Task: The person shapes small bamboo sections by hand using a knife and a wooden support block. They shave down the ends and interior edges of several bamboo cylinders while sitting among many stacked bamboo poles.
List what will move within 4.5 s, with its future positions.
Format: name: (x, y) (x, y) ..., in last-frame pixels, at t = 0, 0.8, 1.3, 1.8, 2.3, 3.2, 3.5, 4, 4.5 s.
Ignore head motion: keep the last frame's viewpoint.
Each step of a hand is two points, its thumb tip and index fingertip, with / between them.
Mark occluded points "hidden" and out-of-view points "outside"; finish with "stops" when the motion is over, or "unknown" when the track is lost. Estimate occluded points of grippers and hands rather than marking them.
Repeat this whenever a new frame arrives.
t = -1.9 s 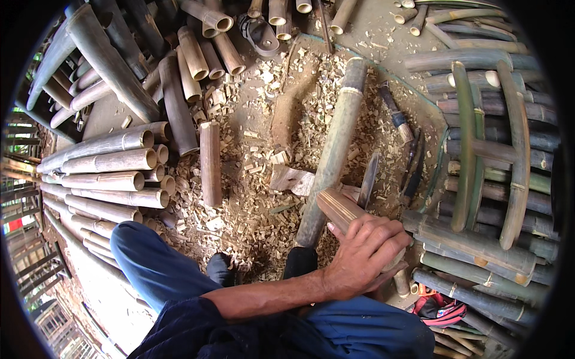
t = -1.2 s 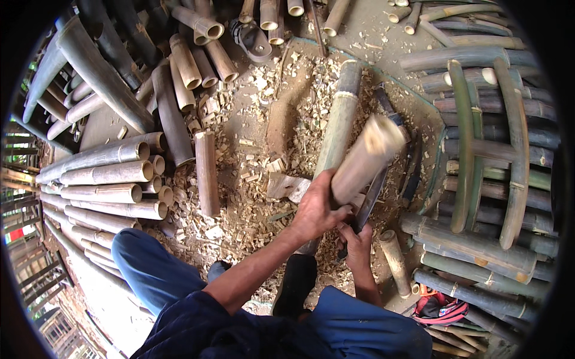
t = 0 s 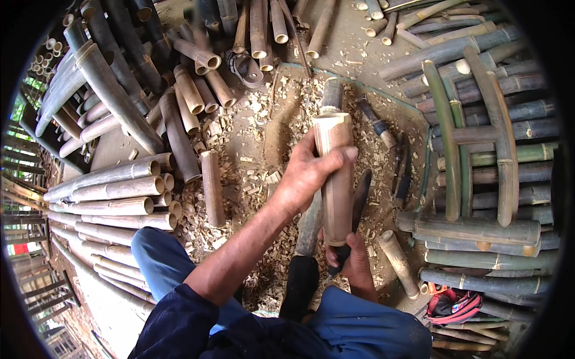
short brown bamboo tube: (336, 180) (308, 191) (304, 222) (317, 205) (345, 234) (341, 214) (339, 217) (336, 169) (329, 167)
straight machete with black handle: (357, 215) (374, 227) (374, 213) (339, 232) (350, 199) (352, 196) (347, 210) (338, 234) (405, 223)
left hand: (351, 150)/(337, 132) (274, 155)/(284, 139) (323, 237)/(331, 198) (330, 193)/(332, 174) (378, 266)/(385, 227) (379, 238)/(377, 199) (375, 239)/(373, 200) (363, 146)/(347, 119) (354, 147)/(342, 119)
right hand: (353, 234)/(327, 228) (337, 239)/(352, 215) (345, 239)/(351, 211) (329, 251)/(325, 241) (336, 251)/(343, 235) (364, 244)/(367, 226) (353, 243)/(355, 223) (343, 244)/(354, 237) (407, 234)/(409, 239)

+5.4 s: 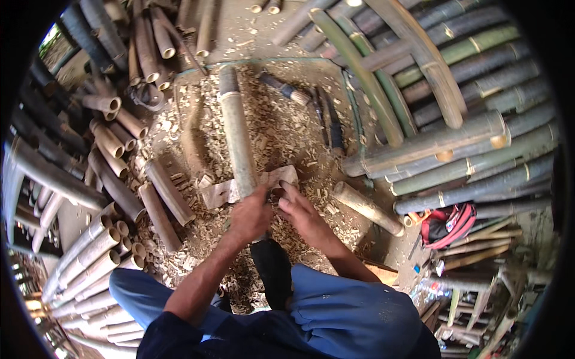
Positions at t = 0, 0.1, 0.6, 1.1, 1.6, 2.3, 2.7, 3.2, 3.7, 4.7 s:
straight machete with black handle: (274, 193) (253, 167) (213, 168) (233, 178) (231, 179) (229, 180) (232, 180) (229, 181) stops
thick pale bamboo mallet: (368, 208) (368, 208) (355, 205) (341, 191) (313, 183) (322, 104) (290, 72) (287, 75) (286, 105) (333, 171)
left hand: (271, 208)/(264, 183) (254, 202)/(254, 191) (205, 178)/(198, 178) (224, 182)/(209, 185) (223, 185)/(207, 188) (223, 188)/(206, 185) (223, 187)/(208, 187) (220, 191)/(202, 189) (222, 189)/(204, 196) (214, 191)/(205, 192)
right hand: (291, 200)/(287, 187) (323, 209)/(324, 191) (376, 230)/(382, 216) (351, 224)/(345, 209) (325, 218)/(324, 189) (320, 174)/(336, 128) (308, 113)/(313, 61) (307, 117)/(306, 67) (311, 141)/(307, 100) (333, 195)/(336, 178)

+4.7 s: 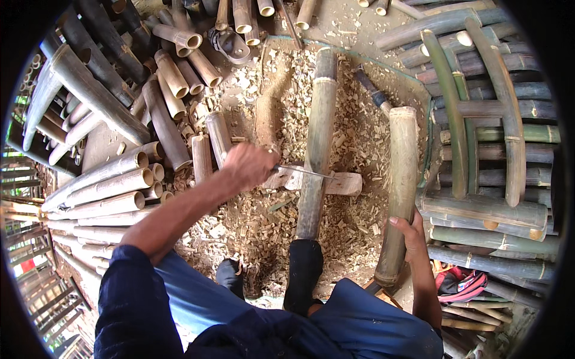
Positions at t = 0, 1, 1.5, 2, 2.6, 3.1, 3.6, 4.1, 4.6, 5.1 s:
straight machete with black handle: (289, 168) (277, 200) (281, 198) (276, 196) (277, 193) (282, 193) (275, 190) (274, 172) (294, 166) (288, 167)
thick pale bamboo mallet: (401, 196) (355, 198) (343, 245) (336, 225) (340, 210) (341, 250) (346, 206) (361, 174) (390, 173) (357, 188)
left hand: (271, 169)/(261, 167) (253, 203)/(252, 197) (255, 199)/(256, 196) (250, 197)/(252, 192) (253, 194)/(254, 192) (255, 191)/(257, 189) (253, 189)/(258, 184) (273, 188)/(273, 177) (284, 174)/(263, 164) (281, 172)/(257, 165)
right hand: (392, 218)/(396, 201) (362, 236)/(372, 207) (363, 223)/(359, 211) (359, 223)/(355, 208) (365, 219)/(361, 198) (365, 226)/(362, 211) (369, 206)/(362, 194) (383, 204)/(391, 174) (383, 203)/(392, 174) (360, 214)/(371, 184)

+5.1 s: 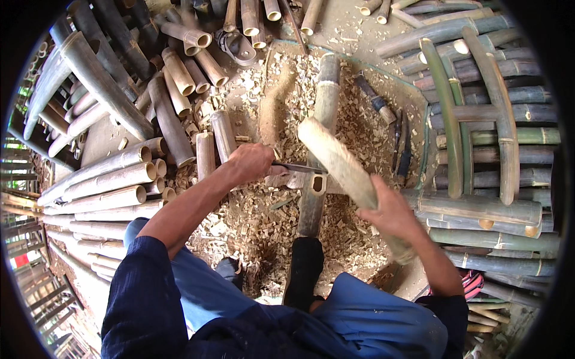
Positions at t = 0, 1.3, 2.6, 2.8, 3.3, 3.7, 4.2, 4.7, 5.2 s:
straight machete with black handle: (289, 166) (277, 166) (276, 192) (274, 191) (271, 185) (284, 193) (285, 198) (286, 195) (281, 192)
thick pale bamboo mallet: (358, 186) (321, 183) (342, 201) (329, 224) (334, 197) (325, 243) (326, 241) (329, 239) (342, 205)
left hand: (283, 171)/(259, 164) (281, 177)/(260, 177) (248, 191)/(249, 187) (248, 188)/(249, 186) (252, 183)/(251, 181) (262, 192)/(260, 190) (256, 194)/(258, 195) (257, 190)/(258, 190) (257, 189)/(257, 188)
right hand: (361, 211)/(371, 182) (329, 214)/(337, 183) (355, 216)/(341, 191) (351, 229)/(336, 205) (350, 209)/(345, 185) (346, 255)/(335, 227) (353, 249)/(342, 220) (354, 240)/(346, 215) (364, 212)/(356, 191)

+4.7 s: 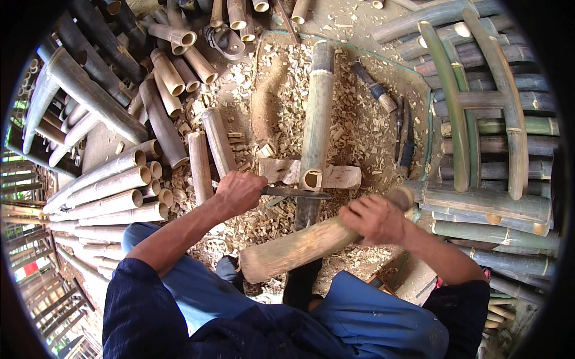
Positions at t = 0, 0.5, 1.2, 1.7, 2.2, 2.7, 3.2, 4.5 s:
straight machete with black handle: (282, 191) (277, 189) (276, 181) (299, 167) (292, 167) (288, 174) (278, 164) (262, 182)
thick pale bamboo mallet: (327, 237) (341, 201) (347, 189) (394, 181) (375, 210) (384, 216) (359, 195) (323, 213)
left hand: (252, 187)/(253, 188) (252, 187)/(252, 185) (254, 180)/(252, 181) (286, 174)/(267, 168) (284, 173)/(267, 169) (280, 182)/(261, 176) (267, 171)/(245, 167) (249, 188)/(258, 167)
right hand: (354, 237)/(344, 212) (364, 207)/(354, 185) (369, 197)/(360, 172) (383, 208)/(399, 179) (375, 240)/(389, 209) (384, 241)/(397, 204) (356, 227)/(371, 194) (352, 222)/(338, 190)

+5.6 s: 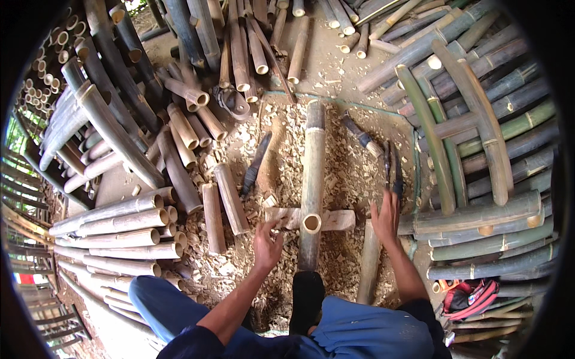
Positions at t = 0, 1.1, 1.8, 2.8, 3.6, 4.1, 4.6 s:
curved knife with wrapped wooden handle: (362, 136) (358, 224) (329, 234) (331, 232) (280, 249) (294, 270) (278, 240)
left hand: (280, 234)/(276, 222) (350, 273)/(360, 255) (346, 265)/(368, 238) (356, 245)/(355, 201) (256, 256)/(251, 251) (282, 291)/(272, 286) (252, 243)/(254, 238)
right hand: (373, 203)/(385, 188) (357, 222)/(350, 213) (340, 257)/(344, 246) (345, 240)/(341, 228) (300, 236)/(287, 241) (303, 245)/(298, 254) (301, 234)/(289, 239)

